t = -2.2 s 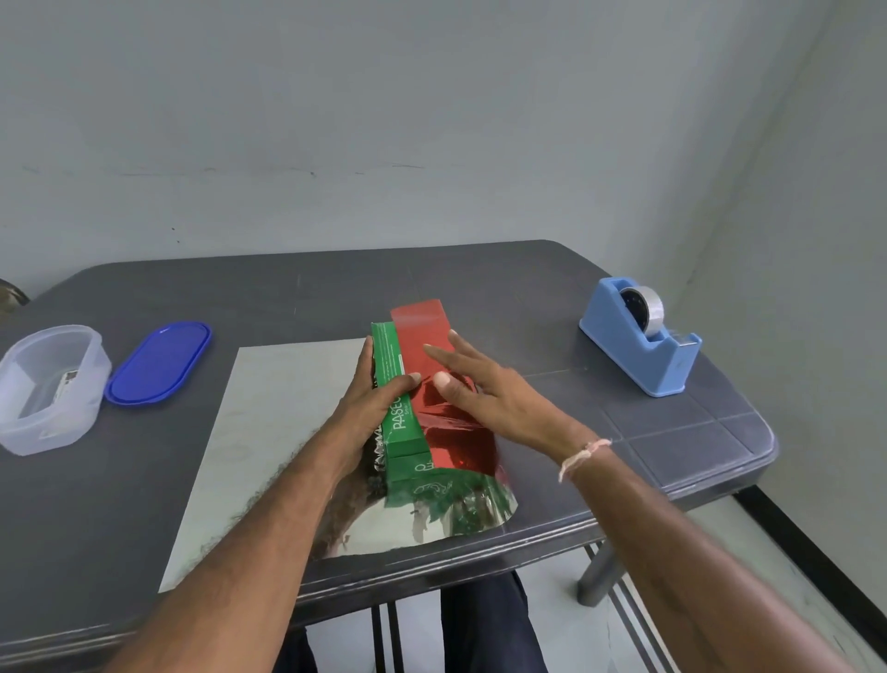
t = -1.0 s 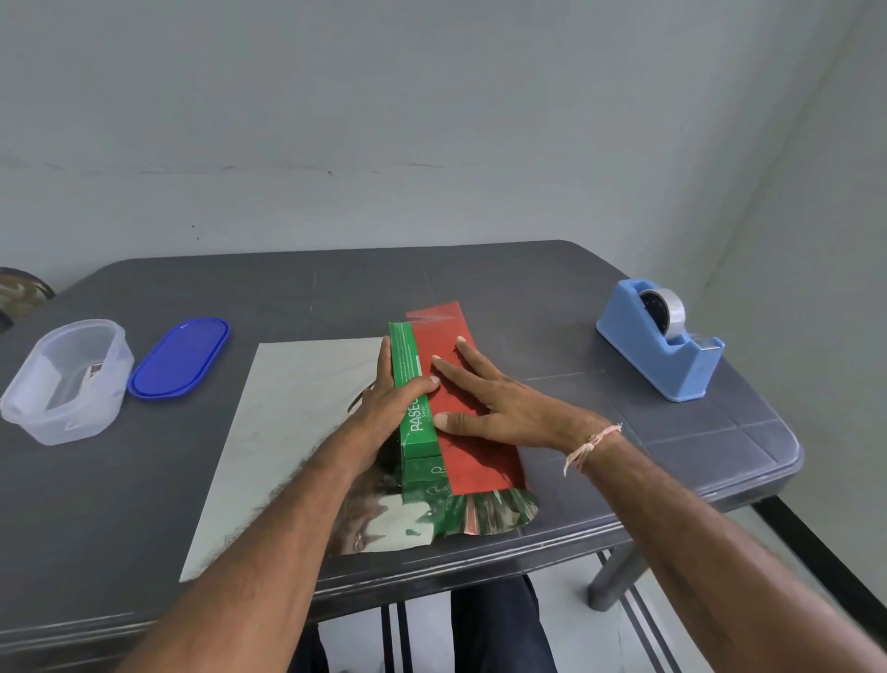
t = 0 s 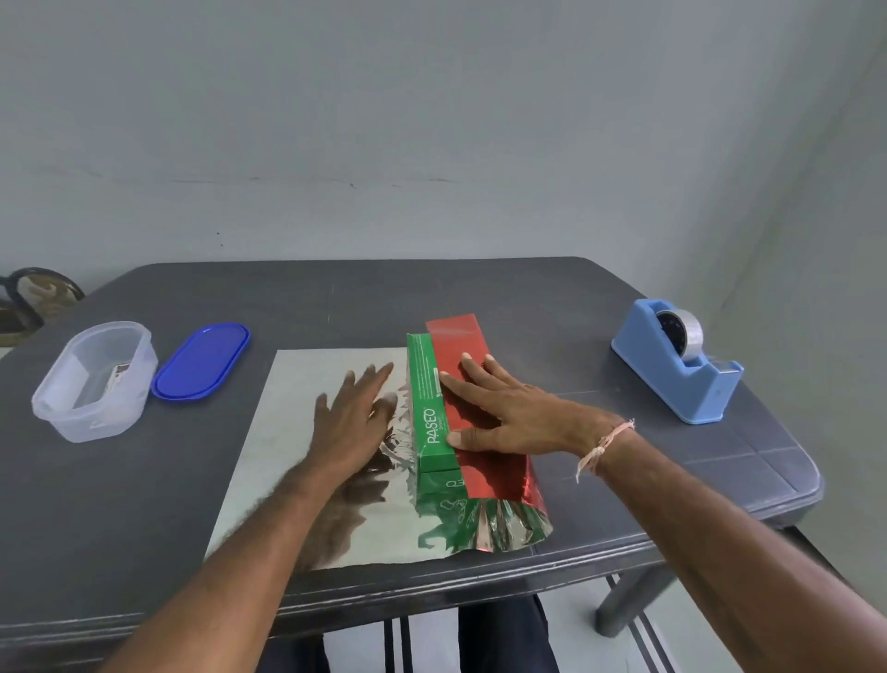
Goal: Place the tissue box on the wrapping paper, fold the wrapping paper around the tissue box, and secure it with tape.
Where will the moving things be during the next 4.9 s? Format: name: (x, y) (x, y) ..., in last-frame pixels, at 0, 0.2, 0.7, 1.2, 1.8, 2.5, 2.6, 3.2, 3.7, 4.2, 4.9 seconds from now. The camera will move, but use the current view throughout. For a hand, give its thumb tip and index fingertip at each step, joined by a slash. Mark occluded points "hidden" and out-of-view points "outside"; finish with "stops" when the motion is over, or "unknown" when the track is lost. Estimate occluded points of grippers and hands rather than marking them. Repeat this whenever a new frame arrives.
blue tape dispenser: (675, 362) (675, 362) (675, 362) (675, 362) (675, 362) (597, 359) (590, 355) stops
left hand: (391, 393)/(389, 364) (383, 416)/(372, 384) (449, 384)/(425, 341) (463, 408)/(460, 358) stops
right hand: (451, 439)/(444, 370) (451, 439)/(444, 371) (450, 442)/(446, 365) (451, 441)/(461, 348) (601, 380)/(691, 343) (586, 384)/(628, 394) (578, 383)/(621, 384) (612, 366)/(620, 371) (618, 357)/(634, 361) (619, 377)/(627, 386) (622, 383)/(612, 398)

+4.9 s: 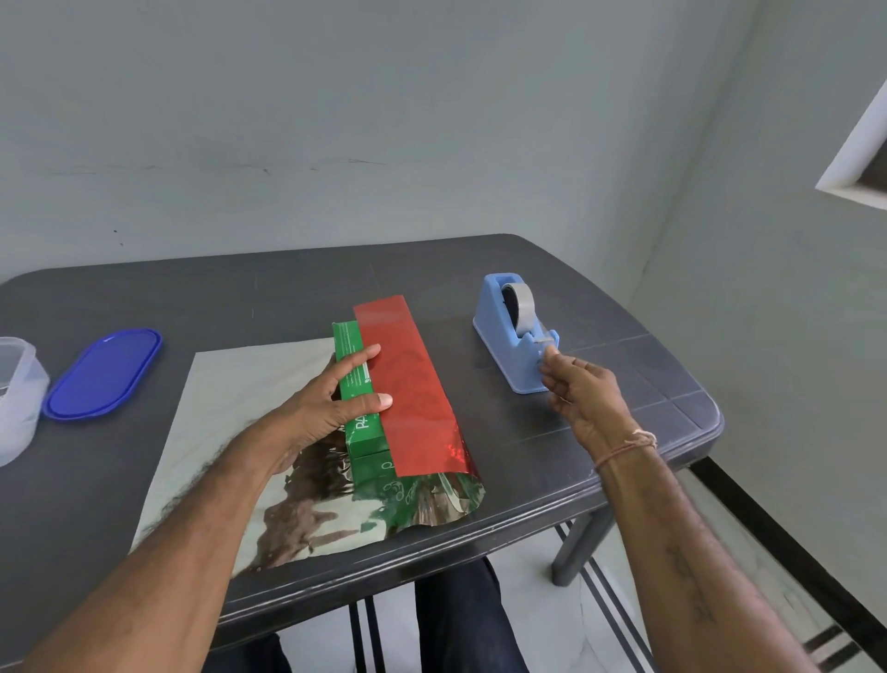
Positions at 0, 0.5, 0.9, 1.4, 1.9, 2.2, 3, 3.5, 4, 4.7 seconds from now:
piece of clear tape: (545, 347) (543, 354) (515, 365) (374, 349) (362, 359) (360, 364) (364, 370) (377, 367) (373, 367) hidden
right hand: (546, 349)/(539, 364) (541, 358)/(539, 372) (518, 363)/(513, 378) (372, 348)/(388, 356) (358, 358)/(375, 365) (356, 367)/(375, 369) (355, 366)/(382, 357) (378, 365)/(407, 352) (380, 367)/(393, 347) (542, 324)/(548, 334)

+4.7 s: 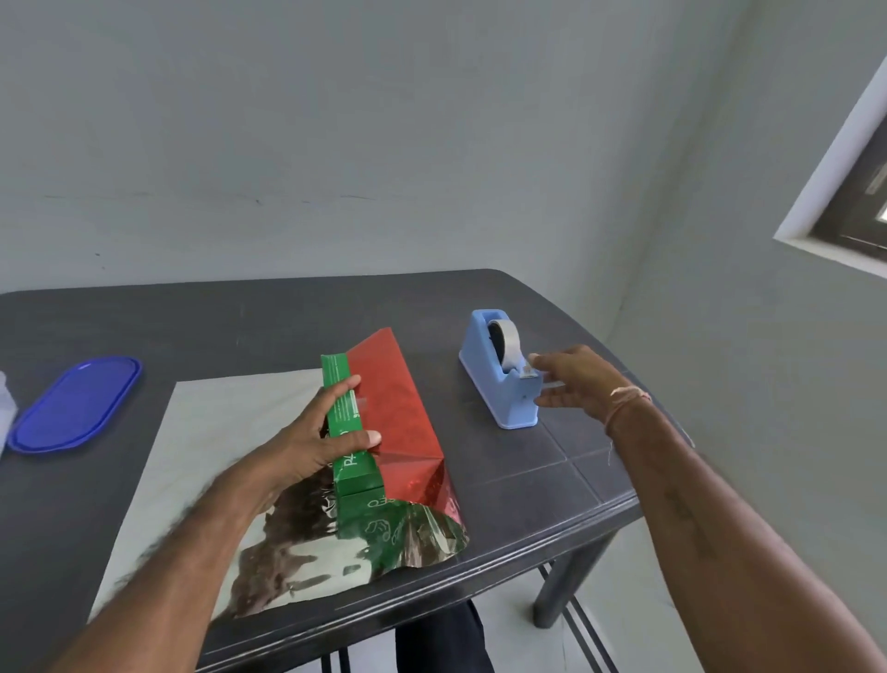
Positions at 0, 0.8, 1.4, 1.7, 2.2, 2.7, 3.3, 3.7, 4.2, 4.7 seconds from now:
piece of clear tape: hidden hidden hidden (525, 363) (528, 377) (528, 380) (530, 387) (529, 388) (522, 406) (401, 344)
right hand: (528, 361)/(533, 370) (526, 367)/(525, 374) (526, 373)/(529, 382) (531, 365)/(534, 380) (529, 381)/(532, 388) (529, 384)/(530, 398) (527, 393)/(522, 406) (525, 395)/(521, 409) (517, 412)/(513, 424) (399, 366)/(400, 357)

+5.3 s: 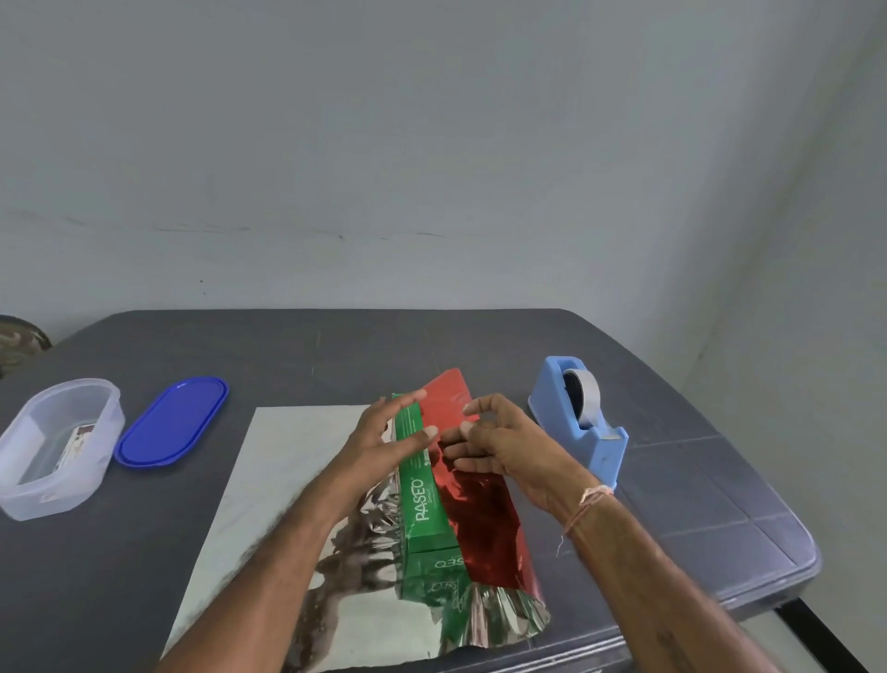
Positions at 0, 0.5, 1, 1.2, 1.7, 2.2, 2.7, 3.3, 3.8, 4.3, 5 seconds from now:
red and silver wrapping paper: (366, 527) (367, 522) (365, 514) (368, 511) (367, 508) (367, 508) (367, 508) (366, 509) (367, 509) (366, 509) (362, 523)
piece of clear tape: (467, 413) (462, 413) (439, 385) (425, 381) (414, 390) (408, 395) (409, 400) (408, 400) (409, 399) (418, 398) hidden
left hand: (440, 428)/(429, 389) (439, 426)/(427, 389) (444, 429)/(420, 389) (442, 429)/(418, 392) (443, 431)/(416, 396) (442, 428)/(413, 392) (441, 429)/(413, 392) (441, 430)/(415, 396) (441, 430)/(413, 392) (442, 432)/(415, 396) (445, 431)/(402, 383)
right hand: (462, 428)/(461, 416) (459, 426)/(460, 415) (452, 385)/(452, 395) (433, 370)/(436, 379) (415, 382)/(427, 391) (403, 389)/(427, 394) (401, 397)/(434, 391) (401, 397)/(434, 376) (400, 395)/(445, 388) (427, 393)/(447, 382) (455, 489)/(456, 447)

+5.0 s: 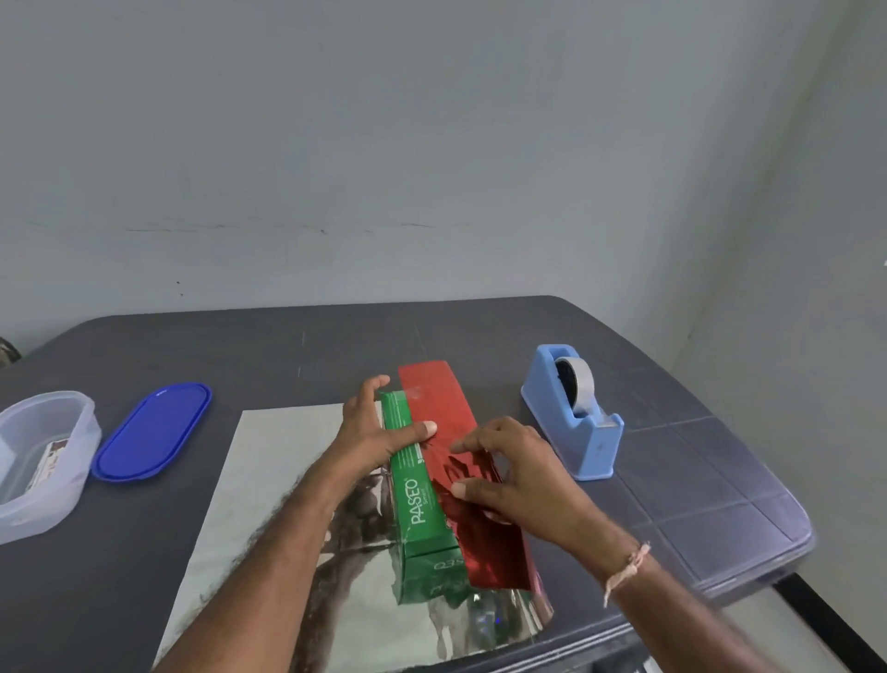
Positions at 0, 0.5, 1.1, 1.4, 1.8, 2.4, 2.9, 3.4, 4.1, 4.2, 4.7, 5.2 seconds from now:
red and silver wrapping paper: (358, 527) (361, 538) (363, 543) (362, 545) (361, 543) (362, 542) (364, 540) (362, 543) (362, 538) stops
left hand: (439, 428)/(393, 380) (445, 473)/(438, 430) (456, 497)/(422, 423) (450, 509)/(427, 435) (457, 526)/(429, 441) (459, 524)/(426, 436) (466, 529)/(395, 434) (457, 528)/(429, 443) (411, 490)/(403, 447) (411, 484)/(403, 445) (404, 453)/(406, 420) (400, 454)/(404, 428)
right hand: (452, 487)/(450, 444) (446, 523)/(452, 448) (441, 533)/(476, 436) (441, 541)/(484, 443) (446, 544)/(497, 454) (446, 549)/(500, 465) (446, 549)/(501, 464) (444, 553)/(497, 469) (441, 555)/(469, 455) (441, 554)/(471, 453) (440, 558)/(462, 455) (438, 557)/(451, 468)

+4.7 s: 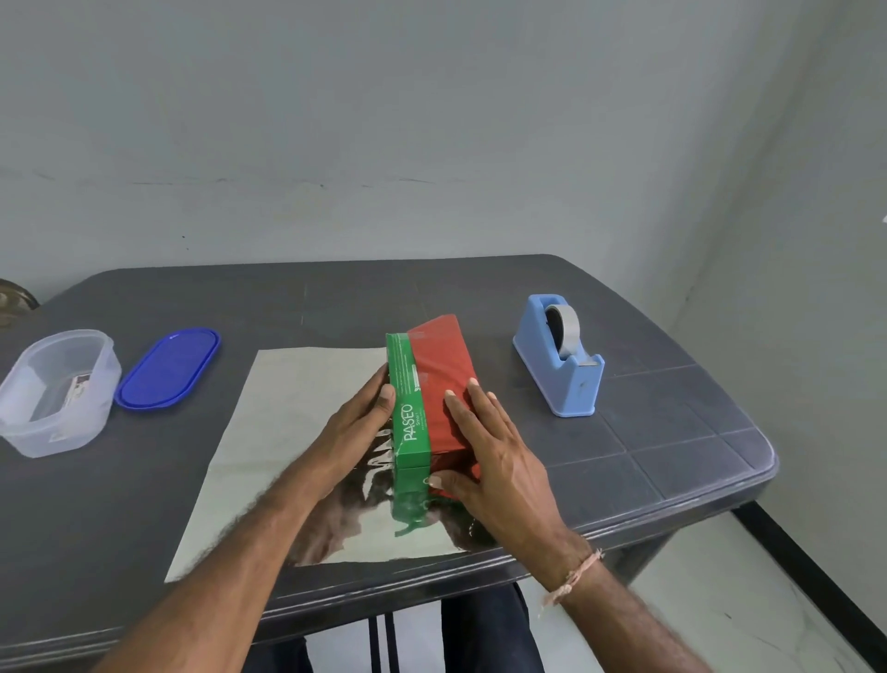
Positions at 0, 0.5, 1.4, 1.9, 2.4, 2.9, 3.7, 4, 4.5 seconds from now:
piece of clear tape: hidden hidden hidden hidden hidden hidden (583, 342) (586, 341) (591, 360)
left hand: (397, 381)/(400, 356) (393, 382)/(398, 363) (425, 395)/(421, 377) (465, 453)/(442, 381) (467, 463)/(435, 382) (460, 466)/(421, 374) stops
right hand: (428, 471)/(450, 383) (427, 471)/(440, 395) (435, 466)/(436, 441) (440, 471)/(490, 385) (509, 414)/(536, 367) (579, 342)/(589, 358) (585, 342)/(589, 345) (585, 345)/(595, 338) (592, 362)/(616, 351)

